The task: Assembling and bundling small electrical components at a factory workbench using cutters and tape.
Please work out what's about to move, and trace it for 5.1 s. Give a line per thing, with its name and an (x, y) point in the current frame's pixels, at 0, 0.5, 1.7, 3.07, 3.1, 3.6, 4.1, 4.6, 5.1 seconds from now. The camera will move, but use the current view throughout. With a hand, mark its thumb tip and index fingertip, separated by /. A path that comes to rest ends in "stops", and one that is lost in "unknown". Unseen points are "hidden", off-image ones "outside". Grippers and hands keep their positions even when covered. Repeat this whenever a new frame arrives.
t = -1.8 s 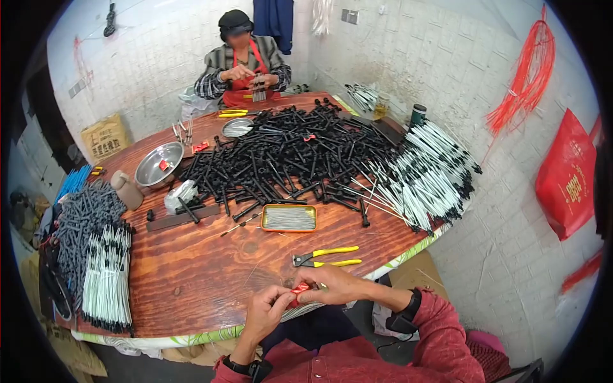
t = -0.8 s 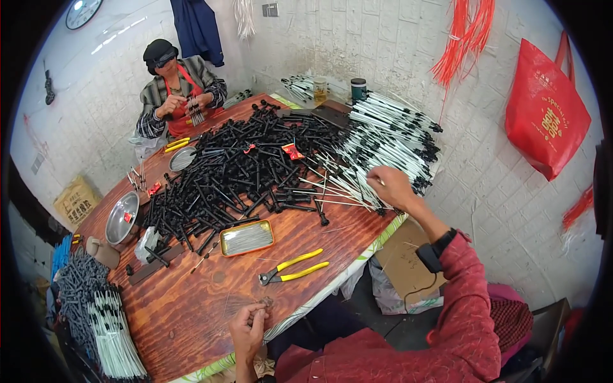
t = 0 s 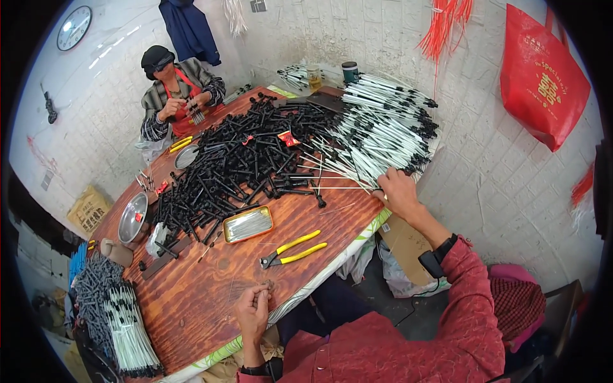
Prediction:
bunch of white rods with black tips: hidden (360, 176) (316, 244) (265, 274) (264, 273) (259, 284) (251, 280) (253, 287) (259, 284)
left hand: (264, 292)/(266, 289) (264, 292)/(266, 288) (287, 281)/(292, 274) (254, 267)/(259, 253) (253, 267)/(258, 252) (248, 272)/(250, 259) (239, 274)/(239, 270) (238, 279)/(233, 263) (239, 275)/(233, 264)
right hand: (379, 187)/(383, 182) (387, 176)/(391, 183) (367, 281)/(368, 280) (326, 300)/(325, 306) (327, 300)/(325, 307) (319, 302)/(323, 299) (317, 304)/(322, 305) (311, 317)/(319, 319) (309, 312)/(322, 306)

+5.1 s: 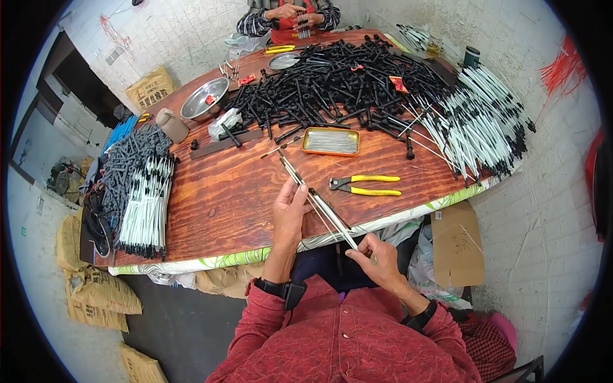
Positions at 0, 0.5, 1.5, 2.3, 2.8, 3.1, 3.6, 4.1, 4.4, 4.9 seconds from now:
bunch of white rods with black tips: (317, 202) (322, 208) (319, 212) (330, 201) (313, 199) (301, 203) (309, 198) (311, 194) (312, 194) (322, 199)
left hand: (303, 185)/(300, 172) (301, 182)/(301, 173) (300, 185)/(302, 176) (309, 181)/(310, 168) (295, 181)/(297, 172) (278, 180)/(283, 171) (296, 173)/(300, 163) (284, 173)/(290, 165) (285, 174)/(291, 163) (296, 175)/(302, 154)
right hand: (349, 252)/(364, 253) (347, 263)/(360, 262) (463, 175)/(458, 186) (411, 196)/(400, 208) (387, 220)/(379, 234) (402, 208)/(398, 210) (399, 213)/(398, 211) (376, 231)/(373, 231) (372, 231)/(370, 232) (370, 232)/(370, 230)

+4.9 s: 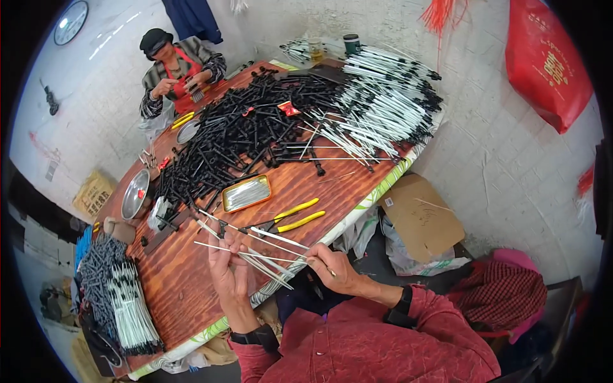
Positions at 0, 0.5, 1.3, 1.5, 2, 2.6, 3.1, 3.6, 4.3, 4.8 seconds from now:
bunch of white rods with black tips: (251, 253) (259, 254) (261, 257) (259, 258) (255, 251) (246, 249) (242, 248) (244, 247) (242, 248) (249, 274)
left hand: (219, 244)/(217, 223) (220, 241)/(215, 227) (225, 243)/(221, 230) (223, 243)/(220, 231) (224, 235)/(225, 223) (212, 231)/(215, 222) (212, 233)/(213, 226) (214, 231)/(214, 225) (217, 237)/(215, 226) (216, 259)/(225, 249)
right hand: (310, 261)/(310, 258) (347, 203)/(352, 197) (387, 154)/(396, 155) (388, 144)/(386, 150) (357, 189)/(353, 193) (325, 241)/(326, 238) (318, 262)/(315, 261) (315, 268)/(310, 267) (312, 267)/(313, 268) (307, 267)/(303, 243)

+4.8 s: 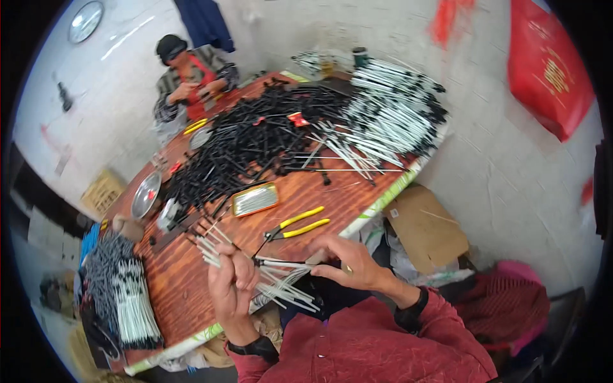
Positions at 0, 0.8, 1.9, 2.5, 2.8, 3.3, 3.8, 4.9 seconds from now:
bunch of white rods with black tips: (257, 272) (264, 264) (257, 253) (256, 254) (258, 261) (259, 263) (262, 261) (265, 251)
left hand: (227, 255)/(236, 246) (231, 241)/(240, 234) (230, 232)/(236, 219) (221, 233)/(224, 221) (209, 240)/(216, 227) (219, 243)/(224, 233) (225, 241)/(228, 234) (236, 229)/(242, 217)
right hand: (313, 270)/(311, 247) (379, 159)/(381, 165) (343, 223)/(342, 225) (330, 260)/(330, 260) (358, 216)/(360, 215) (398, 166)/(399, 174) (382, 185)/(377, 195) (336, 265)/(336, 269)

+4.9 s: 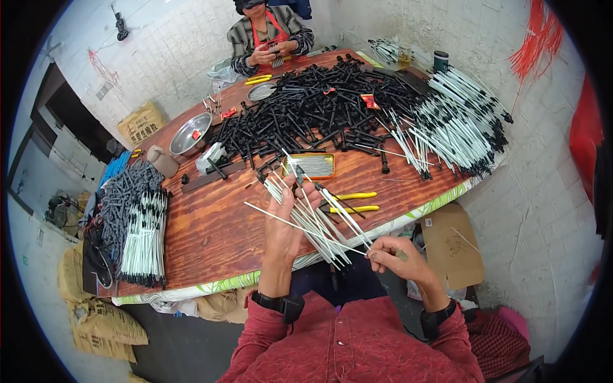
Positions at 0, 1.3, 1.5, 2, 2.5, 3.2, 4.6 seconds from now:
bunch of white rods with black tips: (308, 220) (311, 218) (310, 217) (305, 225) (297, 234) (304, 226) (294, 220)
left hand: (285, 190)/(294, 180) (266, 190)/(278, 175) (270, 191)/(284, 174) (273, 194)/(276, 183) (265, 203)/(270, 191) (275, 193)/(282, 187) (272, 195)/(281, 185)
right hand: (373, 254)/(370, 258) (365, 249)/(357, 259) (359, 253)/(350, 265) (351, 269)/(349, 276) (421, 169)/(429, 172) (401, 204)/(402, 206) (371, 224)/(370, 222)

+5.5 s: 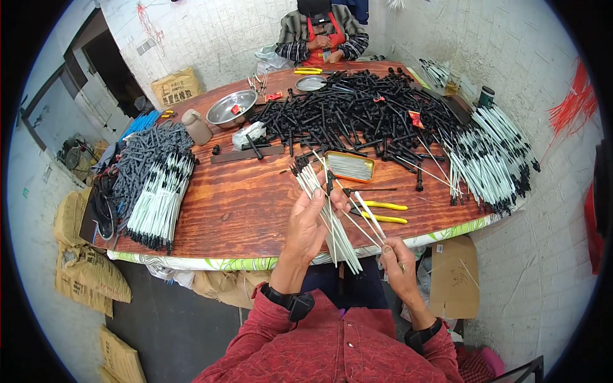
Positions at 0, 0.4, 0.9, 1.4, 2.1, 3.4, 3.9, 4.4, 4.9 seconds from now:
bunch of white rods with black tips: (329, 216) (325, 221) (348, 241) (341, 239) (350, 231) (337, 217) (327, 232) (318, 237) (326, 233)
left hand: (323, 190)/(328, 175) (317, 193)/(318, 177) (337, 218)/(348, 207) (320, 202)/(328, 192) (331, 195)/(337, 188) (315, 185)/(323, 170) (331, 223)/(343, 211) (325, 220)/(332, 212) (338, 222)/(346, 218)
right hand: (388, 247)/(384, 247) (373, 260)/(371, 261) (370, 256)/(373, 231) (461, 197)/(466, 196) (468, 188)/(461, 195) (380, 261)/(378, 268) (384, 255)/(386, 223) (344, 251)/(349, 247) (332, 203)/(329, 193)

